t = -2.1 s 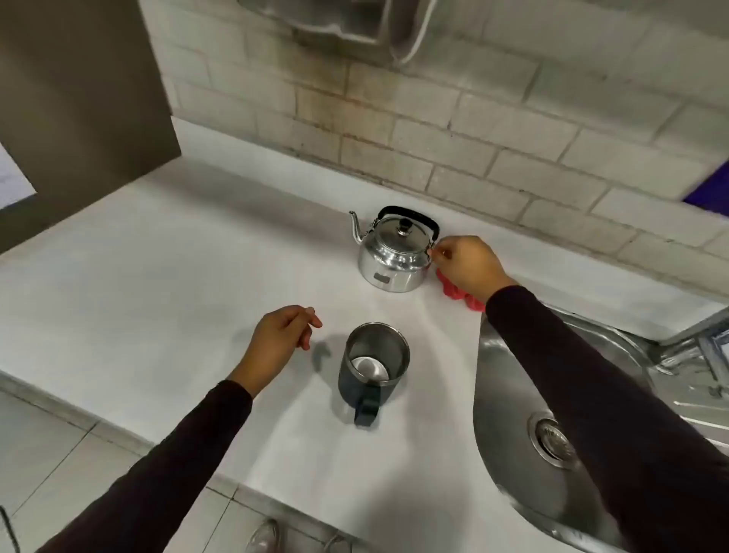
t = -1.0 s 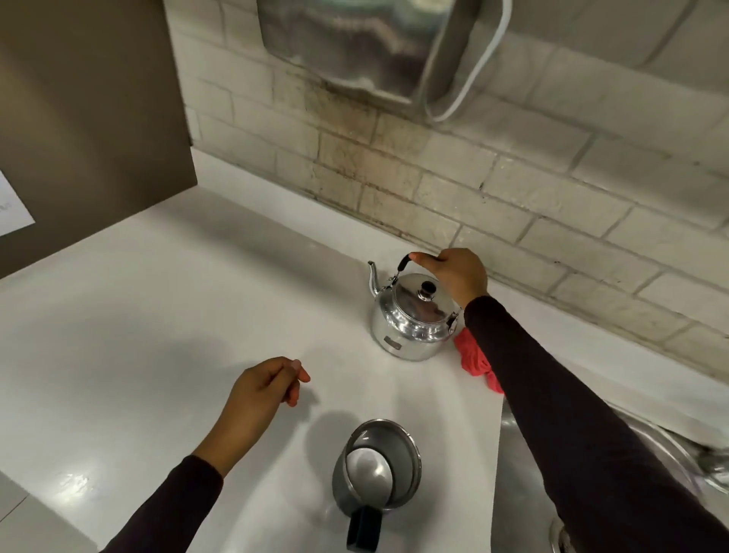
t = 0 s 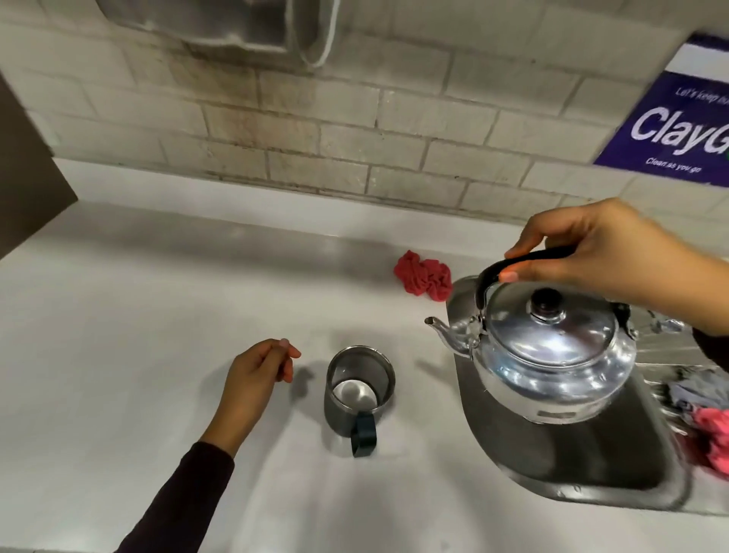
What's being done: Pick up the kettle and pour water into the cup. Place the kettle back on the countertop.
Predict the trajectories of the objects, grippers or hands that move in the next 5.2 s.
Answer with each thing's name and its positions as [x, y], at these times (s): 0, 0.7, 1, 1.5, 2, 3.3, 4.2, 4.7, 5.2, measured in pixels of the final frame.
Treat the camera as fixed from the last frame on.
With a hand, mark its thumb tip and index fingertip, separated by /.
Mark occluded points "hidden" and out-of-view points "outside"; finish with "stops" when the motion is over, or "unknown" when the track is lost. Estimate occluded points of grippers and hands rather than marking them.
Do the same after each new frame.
silver kettle with black handle: [551, 351] [594, 401] [600, 402] [616, 409] [616, 406] [627, 401] [537, 395] [403, 265] [345, 253]
left hand: [281, 340]/[299, 358] [281, 347]/[298, 366] [282, 346]/[299, 364] [281, 348]/[298, 366] [281, 348]/[300, 367] [284, 344]/[302, 364] [282, 337]/[301, 355] [268, 325]/[288, 342] [243, 328]/[265, 342]
right hand: [505, 281]/[502, 264] [512, 335]/[514, 311] [507, 330]/[512, 312] [506, 337]/[504, 313] [498, 338]/[507, 319] [501, 328]/[509, 303] [558, 303]/[578, 317] [402, 190]/[428, 210] [329, 197]/[352, 210]

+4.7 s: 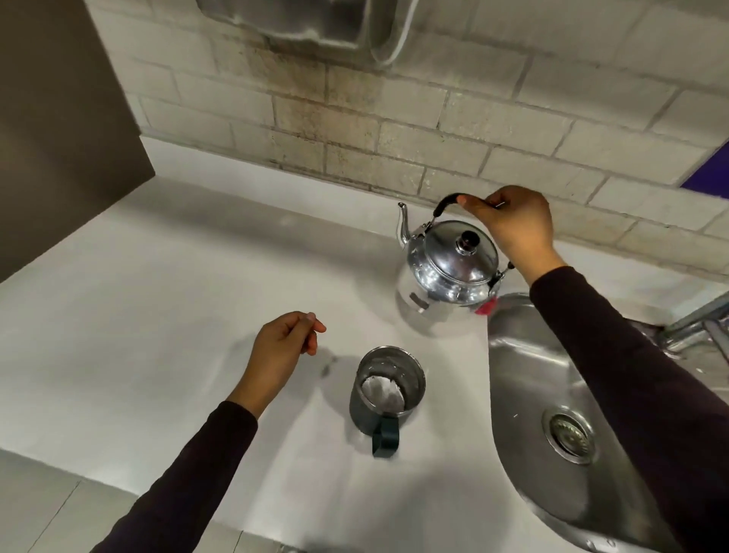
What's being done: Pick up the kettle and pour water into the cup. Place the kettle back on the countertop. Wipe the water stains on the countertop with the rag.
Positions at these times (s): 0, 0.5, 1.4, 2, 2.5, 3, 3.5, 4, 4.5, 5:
silver kettle with black handle: [449, 271] [390, 252] stops
dark green steel mug: [387, 392] [387, 392] [387, 392] [387, 392] [387, 392] [387, 392] [382, 384] [364, 343] [349, 334] [347, 331]
red rag: [486, 306] [486, 306] [486, 306] [486, 306] [459, 261] [492, 341] [467, 435] [476, 397] [456, 379] [379, 450]
left hand: [307, 313]/[324, 332] [284, 312]/[302, 329] [295, 316]/[313, 331] [313, 323]/[330, 339] [312, 350]/[328, 369] [385, 447]/[400, 443] [394, 416]/[380, 452] [369, 374]/[347, 409] [347, 365]/[327, 398] [351, 364]/[324, 396]
right hand: [457, 195]/[483, 219] [381, 195]/[403, 211] [435, 211]/[417, 200] [469, 268]/[470, 264] [468, 287]/[467, 286] [548, 291]/[547, 291] [445, 432]/[467, 400] [426, 384]/[425, 350] [415, 372]/[422, 339] [351, 478]/[339, 432]

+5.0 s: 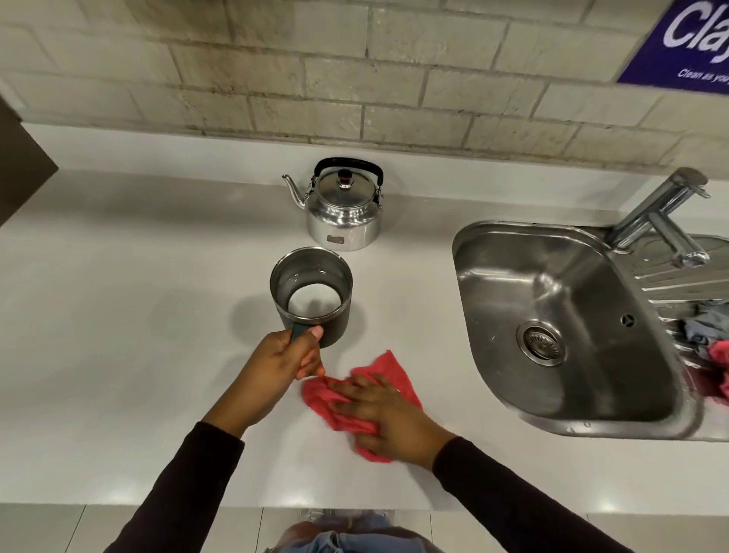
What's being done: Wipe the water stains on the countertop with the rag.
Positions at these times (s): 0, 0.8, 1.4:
dark green steel mug: [312, 294] [352, 328] [351, 331]
red rag: [364, 401] [429, 362] [428, 343]
left hand: [323, 326]/[301, 364] [355, 354]/[341, 387] [281, 326]/[300, 351]
right hand: [349, 432]/[327, 394] [409, 369]/[410, 332] [440, 333]/[423, 336]

